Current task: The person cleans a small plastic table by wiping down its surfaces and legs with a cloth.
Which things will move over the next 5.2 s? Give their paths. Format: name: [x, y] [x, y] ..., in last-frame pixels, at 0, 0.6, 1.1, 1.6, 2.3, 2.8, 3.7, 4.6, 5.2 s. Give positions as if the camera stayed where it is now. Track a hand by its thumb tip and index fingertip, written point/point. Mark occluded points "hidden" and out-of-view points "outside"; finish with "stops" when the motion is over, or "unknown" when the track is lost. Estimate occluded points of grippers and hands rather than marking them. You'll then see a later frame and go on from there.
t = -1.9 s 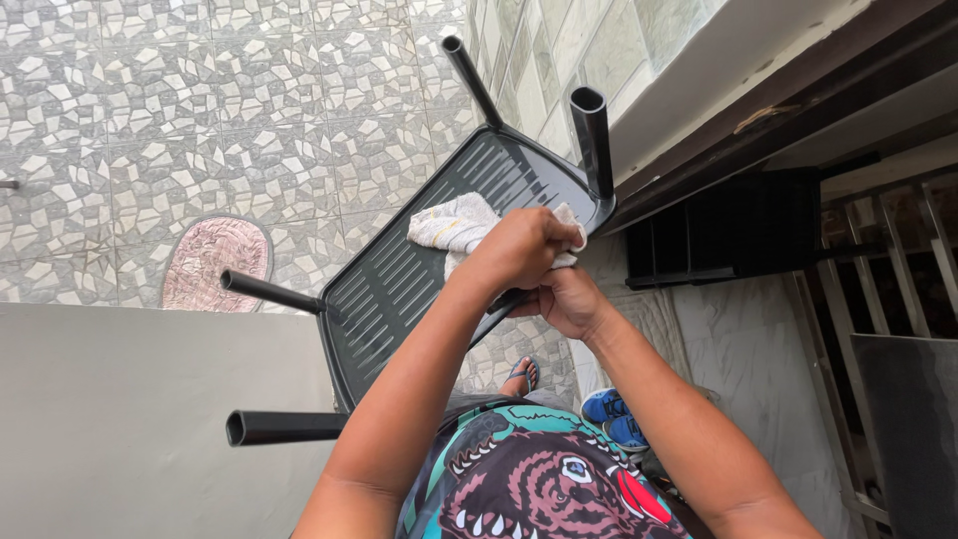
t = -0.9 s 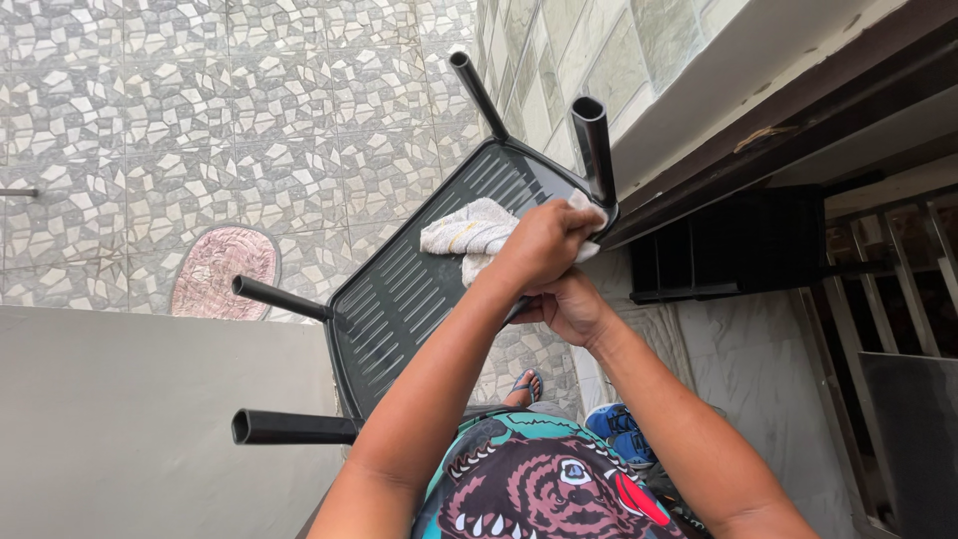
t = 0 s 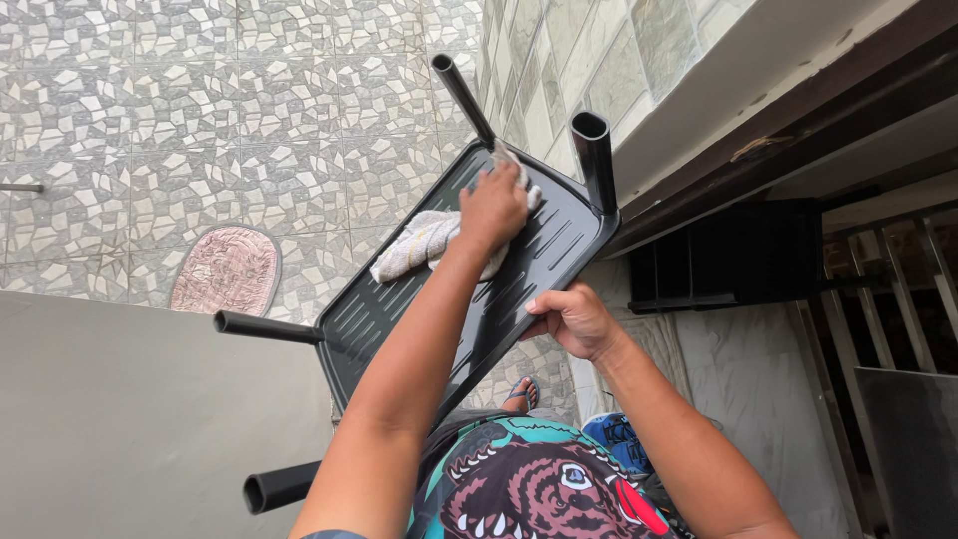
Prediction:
small black plastic table: [461, 292] [490, 253] [469, 246] [464, 242] [422, 262] [432, 250] [407, 278] [426, 286] [428, 278]
white cleaning cloth: [442, 237] [471, 247] [421, 268] [409, 261] [458, 277] [446, 285] [426, 266] [393, 270] [381, 233]
left hand: [521, 192]/[520, 165] [535, 281]/[538, 251] [451, 311]/[489, 277] [447, 351]/[480, 299] [512, 225]/[517, 202] [534, 281]/[559, 259] [509, 214]/[531, 187] [455, 218]/[461, 188] [453, 206]/[453, 188]
right hand: [536, 302]/[520, 294] [548, 262]/[543, 270] [571, 235]/[538, 241] [582, 258]/[565, 227] [563, 298]/[541, 256] [564, 292]/[544, 252] [552, 302]/[535, 270] [566, 306]/[542, 273] [574, 307]/[549, 275]

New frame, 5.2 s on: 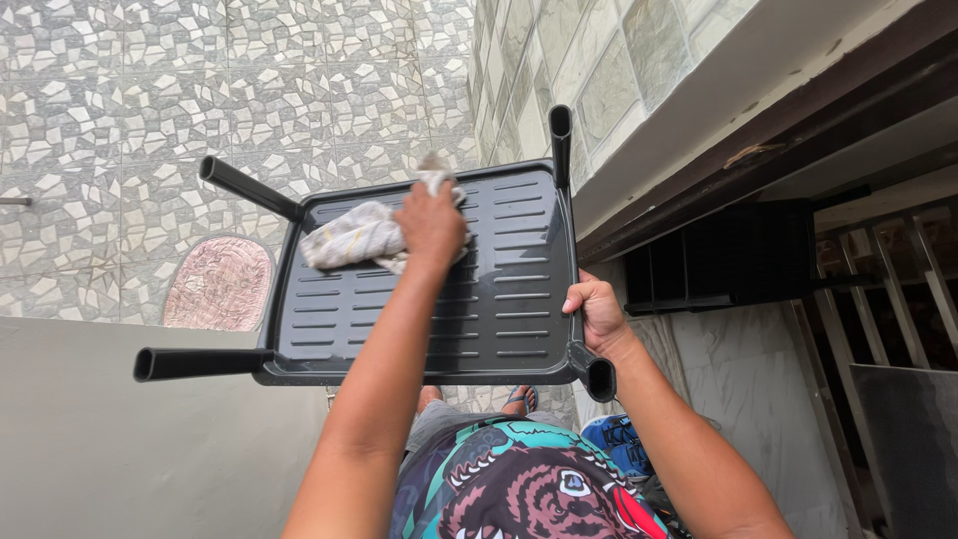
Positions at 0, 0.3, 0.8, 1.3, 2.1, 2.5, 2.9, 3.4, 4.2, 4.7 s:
small black plastic table: [425, 277] [433, 275] [434, 274] [433, 270] [449, 255] [451, 236] [424, 220] [447, 183] [440, 168] [425, 192]
white cleaning cloth: [377, 232] [378, 242] [380, 237] [401, 237] [386, 241] [377, 269] [416, 262] [319, 255] [494, 301] [490, 309]
left hand: [449, 204]/[449, 187] [449, 209]/[452, 189] [449, 229]/[461, 201] [477, 236]/[491, 210] [462, 250]/[456, 224] [456, 307]/[457, 286] [506, 320]/[505, 303] [275, 291]/[278, 280] [512, 290]/[524, 279] [524, 270]/[520, 266]
right hand: [572, 304]/[545, 273] [566, 308]/[540, 272] [569, 304]/[544, 266] [569, 304]/[543, 266] [590, 291]/[564, 253] [591, 273]/[565, 234] [564, 263]/[539, 225] [567, 261]/[555, 215] [548, 266]/[542, 214] [549, 277]/[532, 236]

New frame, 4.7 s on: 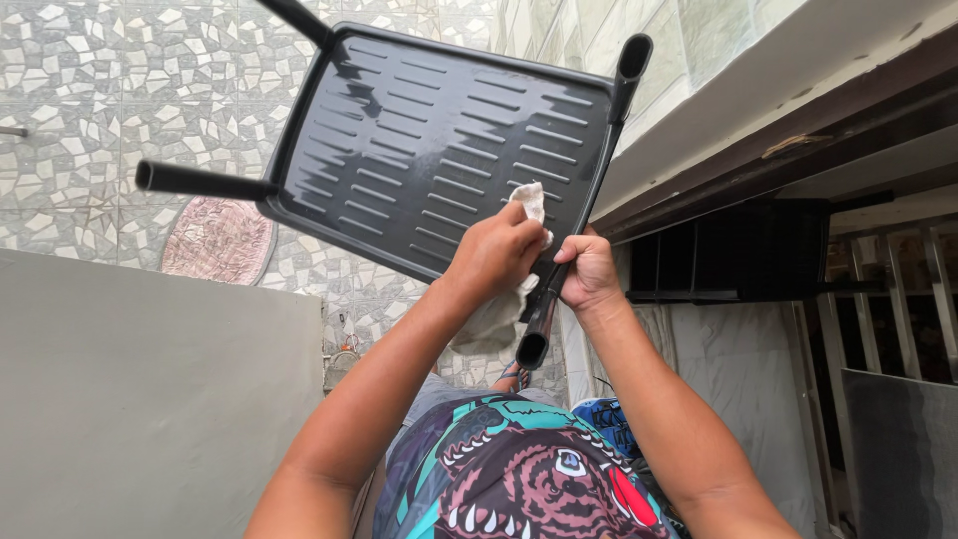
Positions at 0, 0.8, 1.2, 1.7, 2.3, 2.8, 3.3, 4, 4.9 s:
small black plastic table: [445, 154] [455, 155] [460, 156] [466, 155] [470, 149] [467, 147] [470, 151] [462, 139] [459, 126]
white cleaning cloth: [504, 280] [515, 281] [523, 255] [516, 262] [516, 265] [508, 262] [543, 248] [524, 250] [393, 255]
left hand: [542, 243]/[539, 239] [547, 263]/[540, 256] [542, 262]/[537, 257] [535, 271]/[551, 255] [537, 278]/[552, 264] [533, 249]/[537, 216] [556, 261]/[561, 250] [531, 286]/[537, 273] [386, 223]/[386, 232]
right hand: [565, 252]/[552, 210] [570, 249]/[559, 207] [570, 249]/[563, 208] [575, 238]/[583, 227] [577, 237]/[596, 236] [583, 242]/[567, 217] [584, 244]/[561, 219] [584, 238]/[580, 234] [579, 226]/[575, 214]

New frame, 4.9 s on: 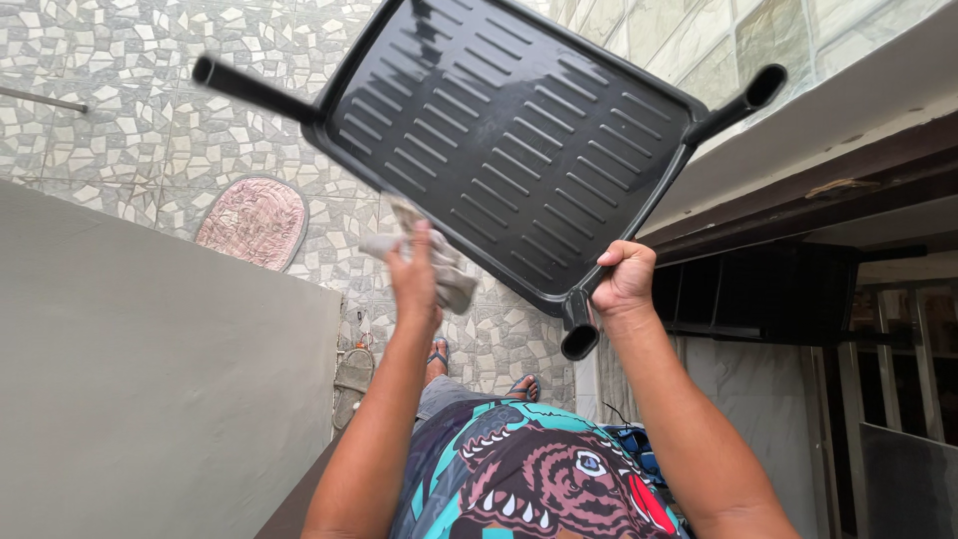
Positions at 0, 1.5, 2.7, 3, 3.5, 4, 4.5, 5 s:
small black plastic table: [503, 142] [509, 200] [510, 161] [505, 159] [493, 165] [496, 178] [515, 159] [516, 157]
white cleaning cloth: [424, 258] [383, 201] [453, 205] [442, 189] [485, 204] [462, 180] [429, 195] [450, 177]
left hand: [422, 225]/[419, 235] [419, 167]/[394, 169] [506, 225]/[499, 220] [495, 210]/[484, 172] [552, 237]/[565, 210] [528, 198]/[538, 168] [459, 192]/[444, 184] [513, 179]/[508, 161]
right hand: [609, 253]/[606, 240] [575, 254]/[567, 243] [600, 234]/[584, 227] [596, 225]/[578, 218] [584, 229]/[570, 220] [580, 237]/[568, 227] [591, 230]/[580, 217] [603, 226]/[587, 216]

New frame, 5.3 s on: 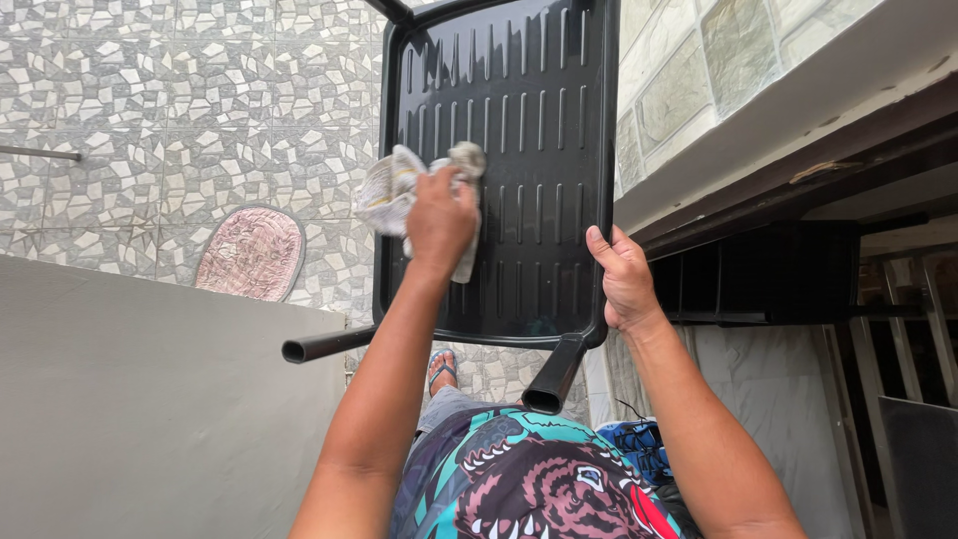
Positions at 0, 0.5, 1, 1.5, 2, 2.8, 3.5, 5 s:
white cleaning cloth: [416, 195] [400, 198] [406, 217] [422, 224] [452, 214] [419, 258] [435, 208] [454, 197]
left hand: [464, 185]/[455, 171] [444, 203]/[448, 176] [455, 210]/[440, 180] [491, 220]/[477, 201] [516, 232]/[518, 202] [485, 271]/[472, 242] [489, 215]/[490, 183] [503, 215]/[504, 187]
right hand: [592, 228]/[574, 219] [593, 233]/[573, 222] [590, 236]/[570, 226] [590, 233]/[571, 225] [590, 232]/[569, 226] [604, 217]/[585, 217] [614, 221]/[596, 218] [606, 232]/[587, 224]

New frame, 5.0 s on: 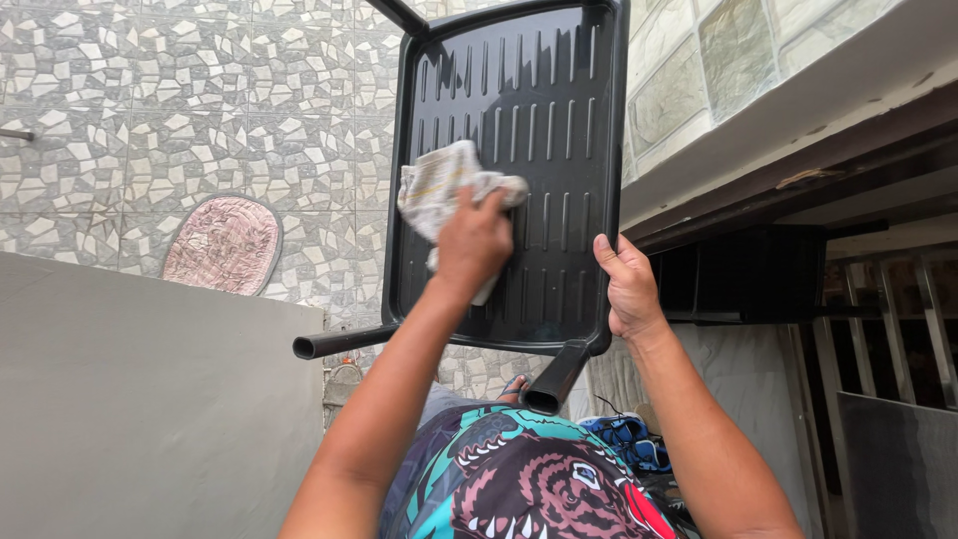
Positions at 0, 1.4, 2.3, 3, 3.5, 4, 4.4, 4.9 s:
small black plastic table: [506, 180] [504, 180] [518, 171] [486, 181] [491, 190] [491, 197] [490, 197] [483, 194]
white cleaning cloth: [449, 198] [499, 209] [453, 251] [474, 184] [522, 196] [536, 190] [527, 196] [531, 154]
left hand: [498, 218]/[499, 189] [554, 232]/[564, 197] [512, 282]/[519, 256] [538, 216]/[549, 187] [575, 251]/[581, 237] [578, 250]/[589, 234] [569, 256]/[575, 243] [583, 220]/[606, 198]
right hand: [600, 237]/[581, 229] [585, 233]/[570, 230] [605, 222]/[586, 222] [577, 234]/[559, 230] [598, 240]/[572, 232] [605, 244]/[577, 236] [600, 237]/[574, 233] [593, 235]/[569, 233]

